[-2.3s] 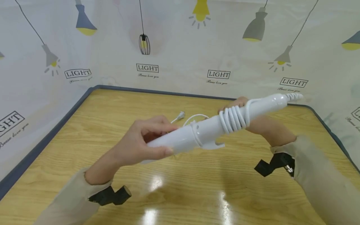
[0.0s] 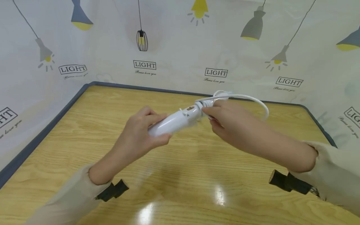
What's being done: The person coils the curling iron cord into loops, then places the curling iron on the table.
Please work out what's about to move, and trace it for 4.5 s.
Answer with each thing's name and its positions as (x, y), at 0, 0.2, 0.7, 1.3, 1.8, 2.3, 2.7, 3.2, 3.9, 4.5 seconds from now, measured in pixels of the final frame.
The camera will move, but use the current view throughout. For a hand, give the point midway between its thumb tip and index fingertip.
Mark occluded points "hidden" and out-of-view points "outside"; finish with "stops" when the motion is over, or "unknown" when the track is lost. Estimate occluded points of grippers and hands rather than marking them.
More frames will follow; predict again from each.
white curling iron with cord: (187, 116) (188, 112) (188, 109) (191, 111) (199, 137) (203, 144) (213, 176) (194, 162) (187, 134) (186, 129)
left hand: (171, 126) (170, 123) (170, 120) (172, 125) (172, 140) (169, 148) (174, 168) (167, 160) (167, 139) (168, 134)
right hand: (204, 116) (205, 115) (208, 115) (213, 115) (235, 113) unknown

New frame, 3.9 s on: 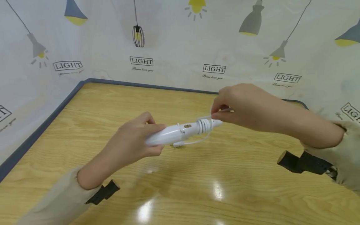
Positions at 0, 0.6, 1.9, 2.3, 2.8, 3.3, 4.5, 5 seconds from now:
white curling iron with cord: (184, 131) (183, 126) (191, 114) (198, 127) (196, 134) (192, 119) (192, 177) (193, 180)
left hand: (165, 136) (166, 132) (166, 130) (170, 140) (170, 143) (165, 134) (156, 168) (161, 170)
right hand: (213, 119) (206, 127) (222, 130) (223, 127) (238, 117) (232, 133) (218, 137) (201, 138)

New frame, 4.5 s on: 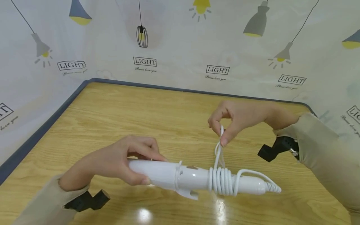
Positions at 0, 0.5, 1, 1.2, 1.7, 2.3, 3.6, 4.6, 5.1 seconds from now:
white curling iron with cord: (196, 179) (197, 182) (189, 148) (184, 137) (177, 116) (182, 105) (202, 133) (203, 181) (197, 158)
left hand: (160, 169) (165, 171) (164, 149) (163, 142) (159, 127) (160, 120) (176, 144) (172, 173) (172, 158)
right hand: (222, 138) (205, 140) (207, 130) (208, 126) (205, 117) (211, 122) unknown

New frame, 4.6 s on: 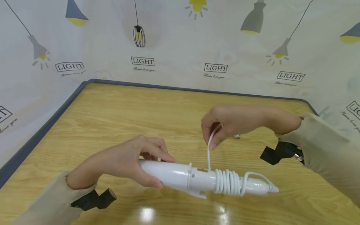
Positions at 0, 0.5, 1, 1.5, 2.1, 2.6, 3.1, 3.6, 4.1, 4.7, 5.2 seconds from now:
white curling iron with cord: (201, 179) (194, 156) (190, 137) (183, 117) (185, 102) (197, 117) (204, 143) (206, 176) (205, 190) (202, 170) (193, 136)
left hand: (170, 172) (170, 157) (169, 143) (165, 130) (165, 121) (173, 133) (174, 150) (171, 170) (172, 181) (176, 167) (173, 144)
right hand: (208, 146) (206, 136) (207, 126) (203, 118) (211, 123) (215, 130) (219, 134) (218, 148) (217, 158) (215, 148) (211, 134)

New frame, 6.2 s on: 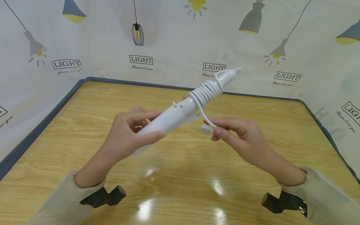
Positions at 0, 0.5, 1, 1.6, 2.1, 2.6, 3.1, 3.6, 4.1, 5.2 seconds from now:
white curling iron with cord: (186, 108) (193, 113) (204, 135) (209, 178) (205, 196) (196, 157) (190, 126) (187, 108) (182, 98) (193, 120)
left hand: (165, 124) (170, 129) (179, 144) (173, 171) (173, 182) (173, 157) (175, 133) (172, 119) (167, 112) (176, 127)
right hand: (209, 126) (221, 128) (224, 133) (225, 157) (217, 165) (204, 140) (201, 120) (202, 109) (205, 105) (215, 125)

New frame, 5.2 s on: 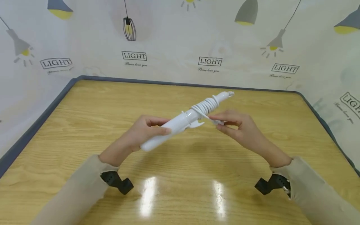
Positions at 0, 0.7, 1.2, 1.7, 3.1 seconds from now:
white curling iron with cord: (189, 117) (190, 138) (188, 141) (187, 140) hidden
left hand: (172, 125) (174, 142) (173, 143) (171, 141) unknown
right hand: (212, 122) (210, 145) (208, 150) (206, 152) unknown

